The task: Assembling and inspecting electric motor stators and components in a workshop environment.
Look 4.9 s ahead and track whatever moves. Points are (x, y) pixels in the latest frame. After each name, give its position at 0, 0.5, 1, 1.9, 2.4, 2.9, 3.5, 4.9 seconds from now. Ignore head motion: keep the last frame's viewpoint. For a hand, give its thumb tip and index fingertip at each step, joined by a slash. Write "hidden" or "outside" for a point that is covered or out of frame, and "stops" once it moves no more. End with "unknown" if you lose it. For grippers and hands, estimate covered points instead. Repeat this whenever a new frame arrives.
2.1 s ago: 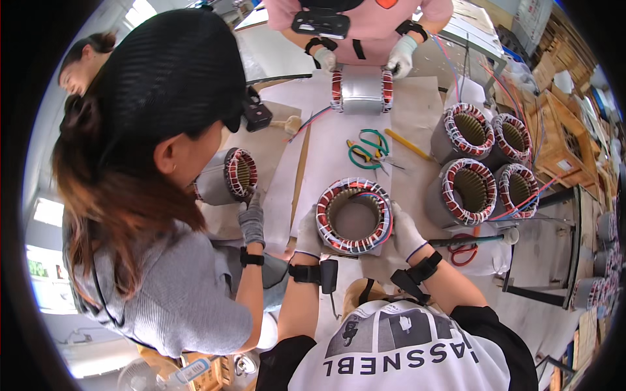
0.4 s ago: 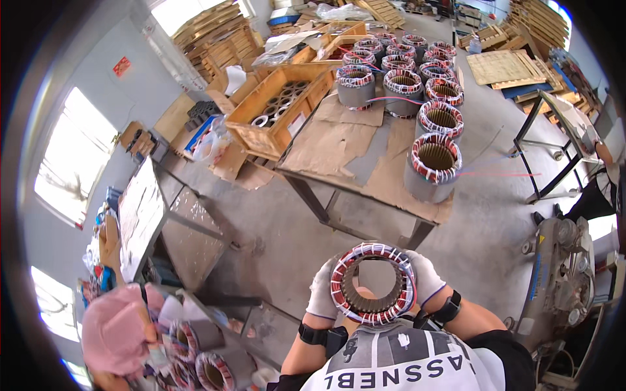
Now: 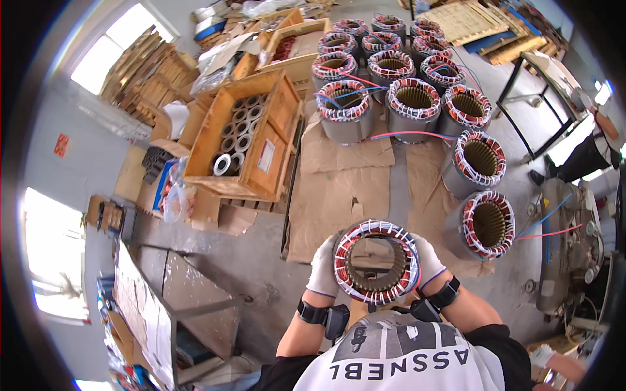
grey stator with laced copper windings: (377, 262) (395, 183) (406, 176) (406, 152) (406, 152) (406, 152) (405, 154) (410, 177)
red and blue lead wires: (411, 134) (411, 134) (423, 134) (438, 145) (434, 160) (440, 159) (466, 151) (466, 162)
left hand: (335, 237)/(349, 233) (379, 170)/(387, 161) (382, 132)/(385, 137) (418, 177)/(427, 167) (435, 141)/(440, 140) (424, 138)/(448, 140) (427, 165)/(432, 160) (386, 168)/(390, 166)
right hand: (406, 235)/(400, 237) (426, 190)/(416, 182) (442, 197)/(428, 197) (429, 155)/(429, 161) (435, 153)/(432, 158) (443, 154)/(439, 154) (475, 164)/(478, 163) (435, 189)/(427, 179)

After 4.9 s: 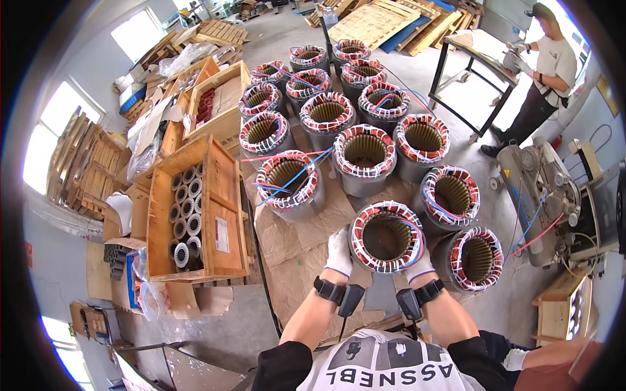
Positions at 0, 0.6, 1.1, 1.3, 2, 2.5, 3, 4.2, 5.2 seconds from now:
grey stator with laced copper windings: (385, 239) (384, 220) (376, 210) (376, 210) hidden hidden hidden hidden hidden
left hand: (356, 232)/(358, 228) (347, 241)/(353, 239) (348, 366)/(343, 358) outside/(351, 385) outside outside outside outside outside
right hand: (411, 233)/(399, 224) (413, 224)/(404, 221) (396, 226)/(386, 227) (372, 250)/(368, 243) outside (376, 377)/(376, 371) (369, 362)/(372, 358) (409, 388)/(410, 385) outside

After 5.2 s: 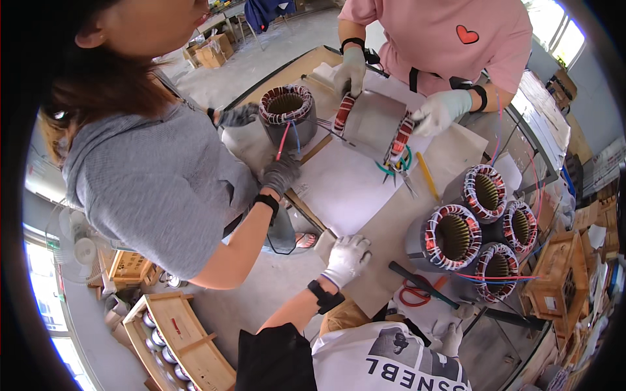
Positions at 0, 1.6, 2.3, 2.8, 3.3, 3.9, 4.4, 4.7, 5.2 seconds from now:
left hand: (368, 254)/(368, 243) (377, 260)/(378, 251) (378, 261)/(379, 253) (379, 262)/(379, 255) (378, 261)/(378, 255) (394, 188)/(390, 168) (379, 194)/(376, 175) (370, 207)/(369, 185) (369, 208)/(369, 185)
right hand: (453, 323)/(453, 319) (449, 336)/(453, 334) (463, 336)/(464, 337) (465, 337)/(465, 337) (460, 331)/(459, 335) (458, 329)/(459, 335) (461, 333)/(462, 336) (457, 331)/(460, 334) (456, 331)/(460, 333)

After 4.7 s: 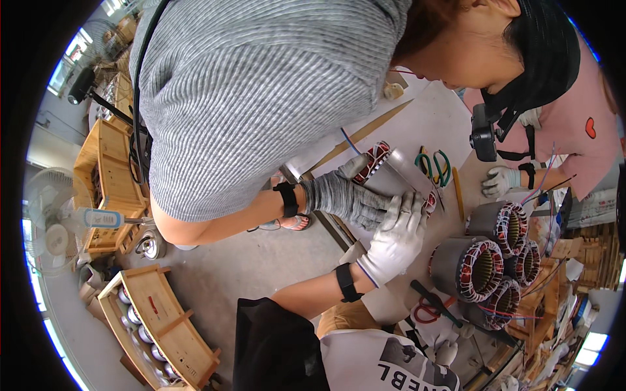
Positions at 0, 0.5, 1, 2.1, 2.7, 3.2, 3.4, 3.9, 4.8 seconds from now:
left hand: (418, 234)/(421, 210) (415, 234)/(420, 208) (404, 280)/(409, 264) (400, 272)/(403, 262) stops
right hand: (448, 341)/(448, 342) (446, 340)/(448, 342) (454, 333)/(446, 332) stops

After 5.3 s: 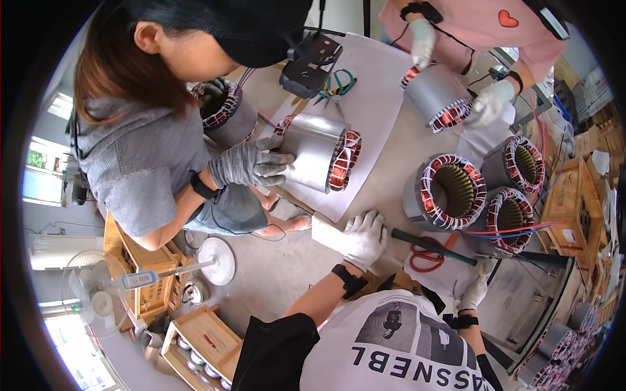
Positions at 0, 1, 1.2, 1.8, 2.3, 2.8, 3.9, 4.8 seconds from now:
grey stator with laced copper windings: (317, 153) (317, 153) (317, 153) (317, 153) (317, 153) (317, 153) (319, 155) (341, 156)
right hand: (484, 272)/(478, 272) (476, 284)/(477, 283) (480, 280)/(479, 276) (483, 287)/(480, 285) (484, 282)/(482, 279) (487, 272)/(485, 268) (357, 178)/(356, 174) (376, 176)/(363, 174)

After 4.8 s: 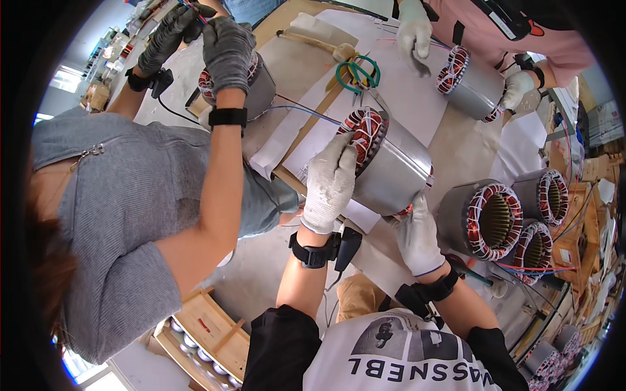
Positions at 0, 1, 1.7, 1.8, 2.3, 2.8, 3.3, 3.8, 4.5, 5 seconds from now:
grey stator with laced copper windings: (385, 162) (386, 164) (375, 176) (376, 178) (376, 177) (384, 168) (388, 163) (390, 148) (381, 125) (395, 114)
left hand: (352, 150)/(350, 140) (339, 150)/(341, 139) (321, 177)/(329, 171) (326, 182)/(331, 176) (322, 178)/(329, 173) (334, 151)/(342, 150) (343, 132)/(349, 138) (368, 102)/(366, 115) (351, 79)/(346, 83) (392, 159)/(388, 140)
right hand: (422, 193)/(403, 184) (416, 196)/(400, 187) (410, 218)/(395, 206) (409, 221)/(394, 211) (408, 221)/(396, 207) (419, 205)/(399, 197) (420, 195)/(398, 188) (433, 171)/(410, 172) (410, 215)/(401, 207) (447, 304)/(441, 296)

